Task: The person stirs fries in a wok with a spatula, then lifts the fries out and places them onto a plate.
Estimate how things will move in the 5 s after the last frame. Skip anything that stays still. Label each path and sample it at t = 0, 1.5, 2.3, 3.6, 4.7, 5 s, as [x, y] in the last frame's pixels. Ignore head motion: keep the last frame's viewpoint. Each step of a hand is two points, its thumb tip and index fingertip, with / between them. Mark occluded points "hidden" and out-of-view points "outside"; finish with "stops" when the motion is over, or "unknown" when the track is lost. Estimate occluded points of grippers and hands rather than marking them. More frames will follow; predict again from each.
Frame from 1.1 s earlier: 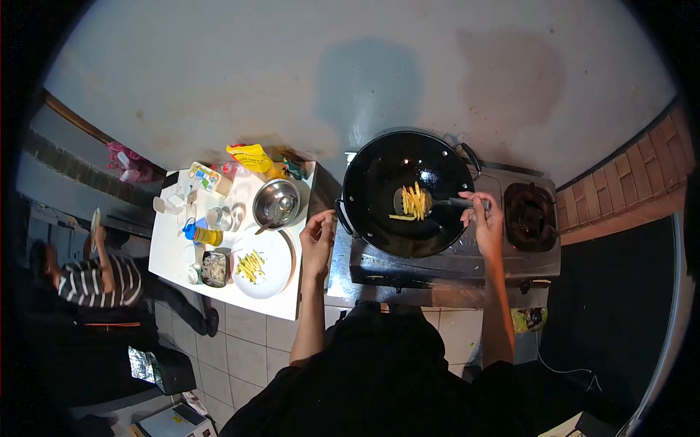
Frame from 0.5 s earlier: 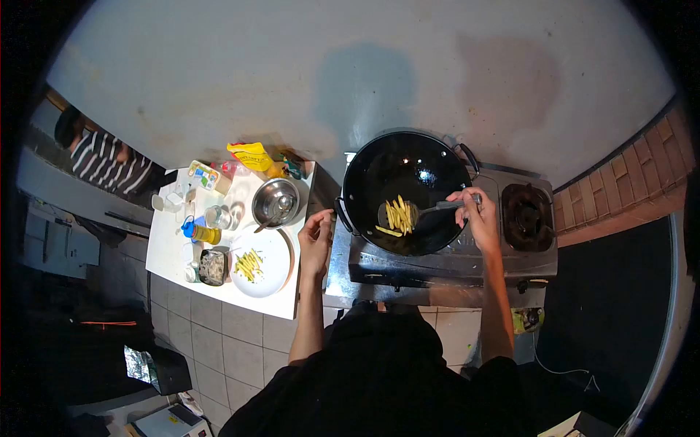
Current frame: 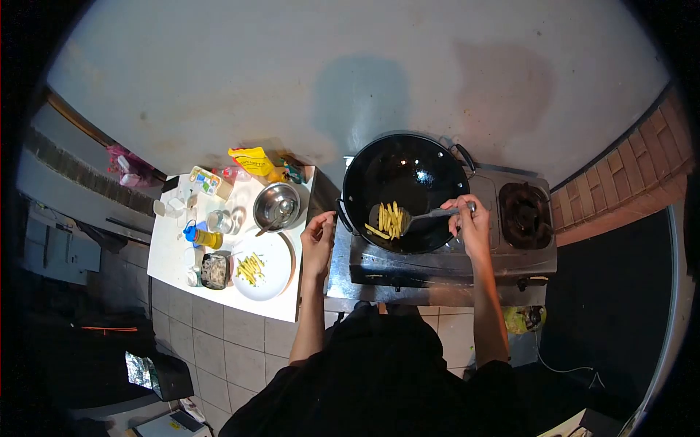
slotted metal spatula: [417, 216] [452, 210] [460, 218] [501, 263] outside outside
bunch of golden fries: [388, 221] [420, 200] [427, 200] [471, 229] outside outside
left hand: [331, 215]/[336, 212] [340, 209]/[335, 200] [352, 220]/[358, 219] [404, 271]/[409, 272] [527, 411]/[522, 411] outside
right hand: [462, 197]/[457, 202] [512, 207]/[504, 212] [514, 228]/[506, 228] [551, 303]/[543, 300] outside outside

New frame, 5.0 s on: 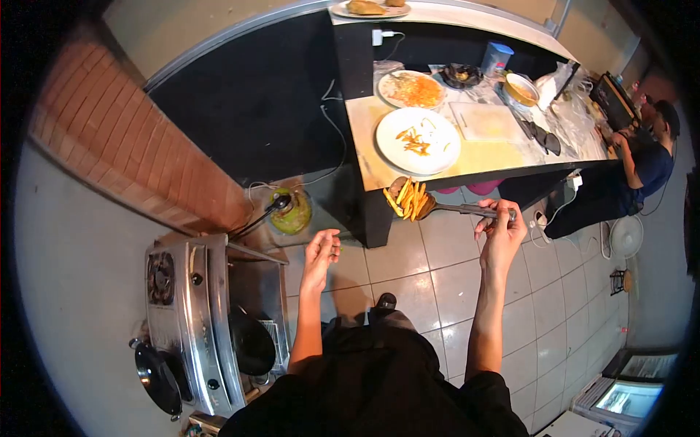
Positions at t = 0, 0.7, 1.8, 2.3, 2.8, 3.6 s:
slotted metal spatula: [446, 208] [451, 133] [242, 220] [160, 369] [167, 363] [167, 355]
bunch of golden fries: [408, 200] [434, 128] [407, 149] [407, 149] hidden hidden
left hand: [328, 230]/[338, 230] [350, 189]/[363, 196] [231, 318]/[239, 312] outside/[204, 435] outside outside
right hand: [504, 199]/[494, 202] [467, 132]/[463, 131] [276, 204]/[270, 210] [152, 371]/[152, 372] [161, 358]/[155, 358] outside/[245, 436]

